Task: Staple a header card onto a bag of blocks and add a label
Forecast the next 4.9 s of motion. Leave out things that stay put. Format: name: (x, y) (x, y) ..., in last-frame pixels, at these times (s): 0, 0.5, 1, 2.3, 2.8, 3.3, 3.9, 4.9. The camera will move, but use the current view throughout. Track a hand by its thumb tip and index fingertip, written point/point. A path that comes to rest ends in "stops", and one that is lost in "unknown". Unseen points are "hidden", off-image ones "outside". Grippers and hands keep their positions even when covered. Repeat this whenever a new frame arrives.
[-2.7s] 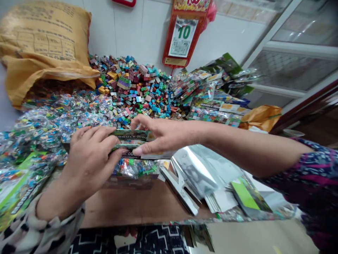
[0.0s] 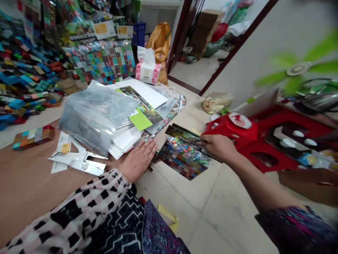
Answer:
bag of blocks with header card: (185, 152) (173, 138) (171, 135) hidden hidden (165, 142) (167, 141) hidden
left hand: (149, 157)/(157, 146) (148, 157)/(159, 142) (148, 155)/(160, 142) (152, 155)/(162, 146) (150, 155)/(161, 145) (148, 157)/(162, 144) (152, 159)/(160, 144) (53, 159)/(56, 145)
right hand: (200, 142)/(199, 143) (182, 136)/(183, 136) (173, 136)/(176, 135) unknown

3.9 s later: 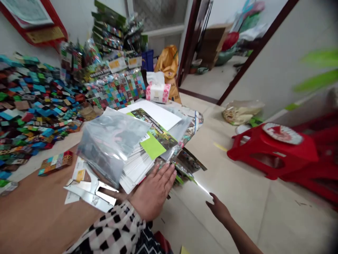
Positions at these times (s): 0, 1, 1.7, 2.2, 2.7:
bag of blocks with header card: (115, 85) (115, 85) (114, 91) (167, 145) (238, 217)
left hand: (167, 192)/(175, 173) (65, 192)/(68, 179) (64, 195)/(68, 180) (68, 188)/(72, 177) (69, 180)/(72, 169)
right hand: (207, 199)/(205, 191) (109, 87)/(106, 77) (103, 71)/(109, 68) unknown

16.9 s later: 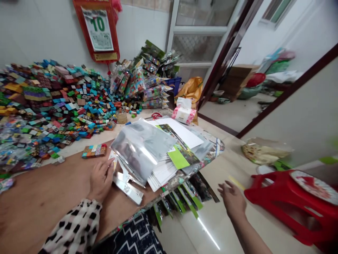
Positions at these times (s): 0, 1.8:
left hand: (113, 164)/(115, 159) (119, 182)/(121, 170)
right hand: (221, 182)/(221, 180) (117, 120)/(127, 107)

